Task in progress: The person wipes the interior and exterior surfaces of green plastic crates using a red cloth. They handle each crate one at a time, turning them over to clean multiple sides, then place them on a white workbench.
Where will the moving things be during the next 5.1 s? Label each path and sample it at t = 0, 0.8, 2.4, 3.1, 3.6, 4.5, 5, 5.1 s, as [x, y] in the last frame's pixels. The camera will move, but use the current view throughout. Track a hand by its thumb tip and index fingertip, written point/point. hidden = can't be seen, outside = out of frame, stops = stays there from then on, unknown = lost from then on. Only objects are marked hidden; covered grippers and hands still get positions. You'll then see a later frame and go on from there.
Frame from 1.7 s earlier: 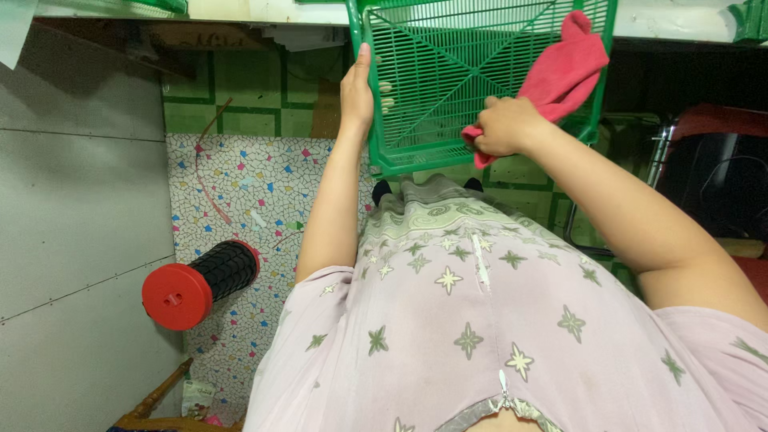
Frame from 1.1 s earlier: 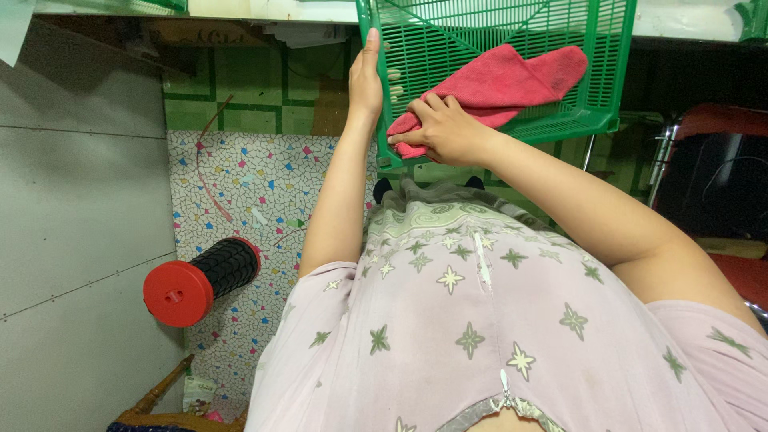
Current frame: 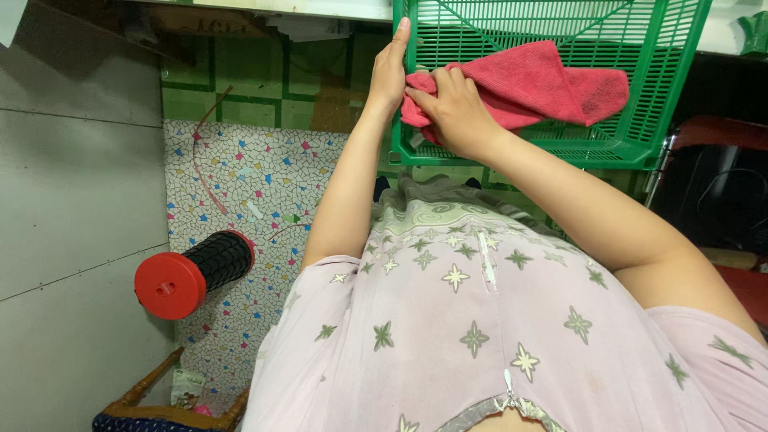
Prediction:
green plastic crate tray: [546, 54] [529, 66] [537, 62] [551, 69] [575, 78] [563, 68] [561, 75] [556, 74]
red cloth: [522, 89] [537, 104] [539, 75] [520, 109] [529, 120] [545, 111] stops
left hand: [400, 25]/[422, 42] [402, 26]/[422, 46] [441, 119]/[447, 65] [428, 121]/[449, 87] [432, 118]/[454, 75] [426, 112]/[441, 98] [420, 112]/[435, 99] [417, 111]/[431, 99]
right hand: [432, 123]/[411, 93] [458, 156]/[451, 145] [552, 15]/outside [463, 140]/[441, 114] [474, 157]/[451, 136] [448, 123]/[436, 113] [474, 150]/[448, 137] [483, 158]/[464, 148]

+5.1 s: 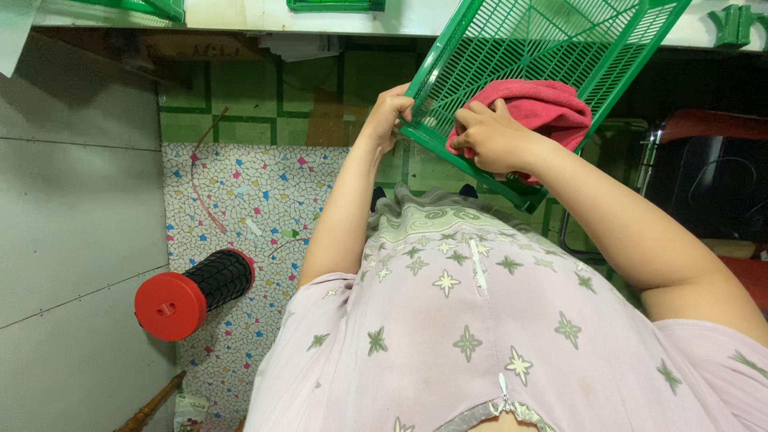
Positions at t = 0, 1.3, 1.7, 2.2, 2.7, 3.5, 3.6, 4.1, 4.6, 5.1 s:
green plastic crate tray: [540, 72] [556, 43] [560, 73] [552, 88] [561, 96] [533, 95] [537, 94] [534, 99] [503, 110] [498, 113]
red cloth: [534, 110] [524, 122] [499, 108] [494, 120] [529, 113] [522, 163] [507, 153] [509, 99] [535, 85] [545, 89]
left hand: [407, 114]/[420, 101] [512, 152]/[488, 77] [451, 95]/[462, 60] [418, 66]/[440, 55] [399, 75]/[427, 65] [378, 71]/[402, 67] [380, 71]/[409, 64] [388, 78]/[418, 70] [380, 100]/[409, 97] [384, 127]/[411, 105]
right hand: [474, 157]/[455, 148] [530, 27]/[537, 30] [515, 51]/[506, 34] [489, 97]/[485, 66] [446, 109]/[434, 80] [476, 137]/[451, 129] [480, 108]/[460, 89] [430, 88]/[416, 54] [549, 3]/outside [557, 18]/[554, 5]

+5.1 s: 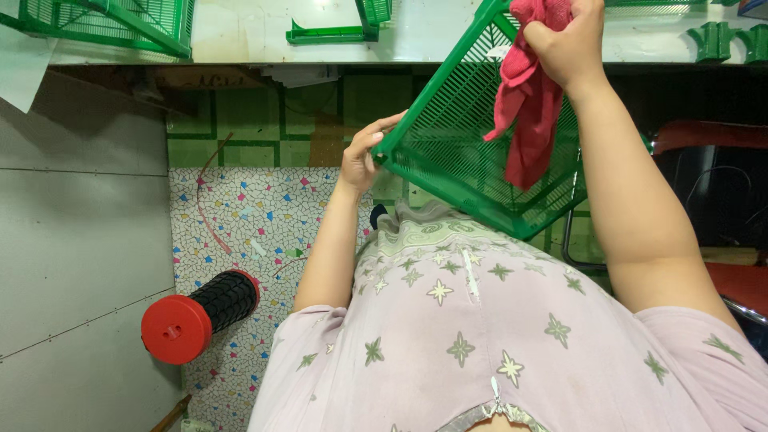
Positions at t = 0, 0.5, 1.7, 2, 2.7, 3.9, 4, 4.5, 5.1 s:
green plastic crate tray: [486, 120] [543, 84] [483, 105] [468, 108] [468, 97] [489, 73] [491, 68] [466, 61] [417, 41]
red cloth: [530, 96] [477, 89] [517, 94] [541, 87] [503, 81] [566, 74] [571, 71] [554, 92] [529, 109]
left hand: [376, 135]/[402, 114] [441, 89]/[417, 60] [357, 100]/[363, 104] [342, 107]/[349, 109] [447, 114]/[444, 61] [407, 98]/[403, 71] [408, 94]/[401, 69] [396, 96]/[390, 70] [367, 91]/[359, 70]
right hand: [538, 28]/[535, 17] [476, 72]/[476, 46] [523, 82]/[535, 55] [547, 73]/[558, 52] [499, 89]/[504, 66] [583, 45]/outside [594, 38]/outside [571, 49]/[583, 32] [555, 88]/[557, 77]

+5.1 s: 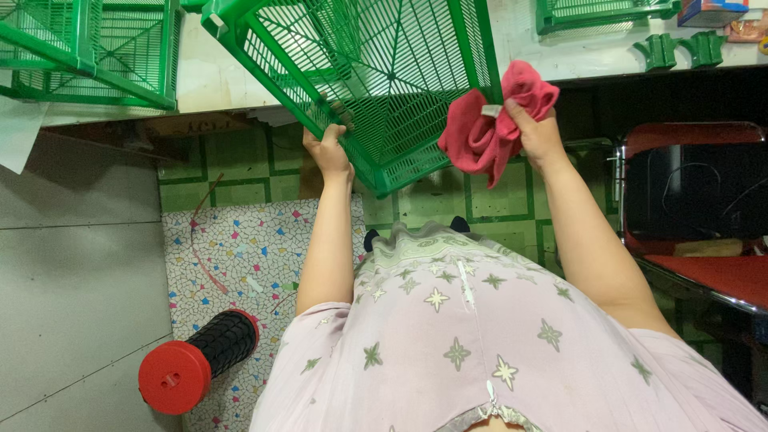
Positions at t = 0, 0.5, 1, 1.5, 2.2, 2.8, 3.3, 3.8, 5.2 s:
green plastic crate tray: [378, 74] [394, 54] [395, 42] [424, 49] [465, 73] [482, 105] [492, 116] [482, 108] [465, 101]
red cloth: [492, 126] [496, 128] [455, 142] [509, 163] [534, 193] [474, 139] [468, 148] [486, 144] [480, 164]
left hand: [336, 125]/[326, 106] [363, 112]/[351, 108] [366, 98]/[348, 77] [368, 83]/[354, 60] [393, 60]/[399, 55] [387, 70]/[408, 68] [400, 81]/[419, 78] [397, 81]/[418, 95] [386, 60]/[406, 73]
right hand: [512, 105]/[513, 94] [556, 102]/[538, 86] [452, 136]/[457, 115] [535, 135]/[525, 122] [580, 156]/[582, 142] [446, 59]/[445, 24] [420, 53]/[420, 29] [425, 124]/[408, 103] [413, 185]/[400, 173]

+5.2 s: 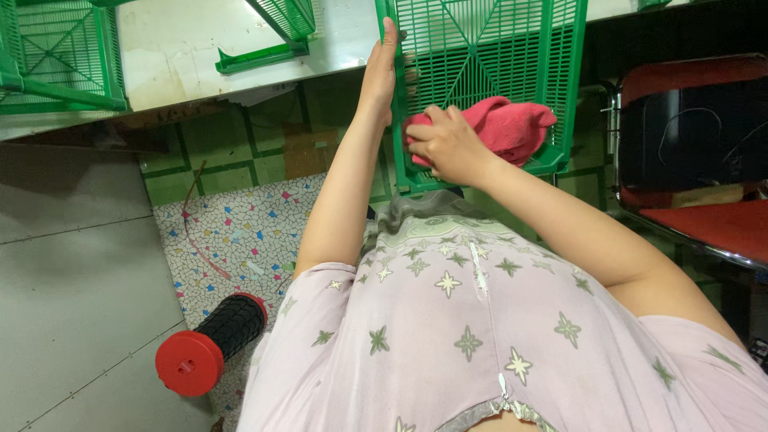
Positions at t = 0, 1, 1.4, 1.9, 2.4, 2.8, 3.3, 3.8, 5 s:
green plastic crate tray: [480, 60] [463, 53] [504, 31] outside outside outside outside outside outside
red cloth: [502, 130] [566, 128] [528, 174] [550, 119] [568, 33] [564, 24] [558, 28] [534, 12] [298, 19]
left hand: [386, 23]/[409, 34] [362, 17]/[381, 22] [400, 5]/[434, 17] outside [450, 37]/[427, 29] [436, 56]/[414, 51] [427, 64]/[413, 59] [402, 56]/[385, 38] [237, 16]/outside
right hand: [428, 160]/[414, 150] [516, 165]/[543, 185] [541, 119]/[524, 141] [584, 75]/[570, 83] outside outside outside outside outside

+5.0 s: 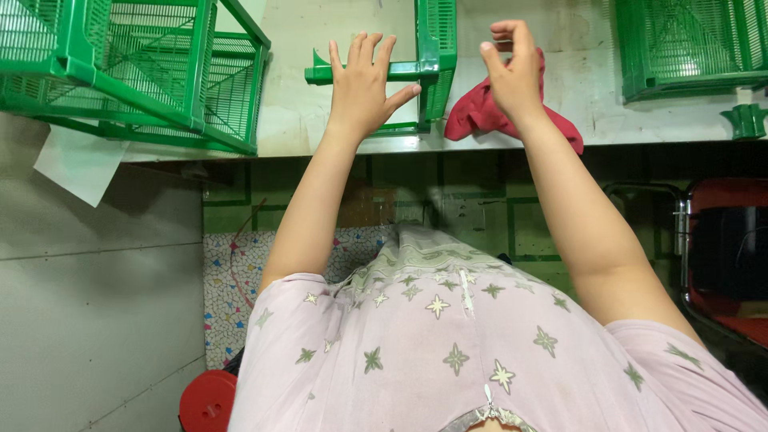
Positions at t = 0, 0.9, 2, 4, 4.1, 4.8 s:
red cloth: [494, 110] [494, 110] [494, 110] [494, 110] [494, 110] [525, 79]
green plastic crate leg: [360, 73] [356, 86] [365, 88] [392, 126] [395, 129] [449, 144]
left hand: [418, 88]/[390, 39] [412, 92]/[377, 84] [425, 85]/[387, 84] [391, 114]/[404, 105] [394, 116]/[404, 108] [444, 129]/[454, 119]
right hand: [487, 47]/[496, 32] [410, 14]/outside [423, 11]/[421, 2] [514, 18]/[519, 33] [502, 54]/[515, 44] [525, 86]/[536, 88]

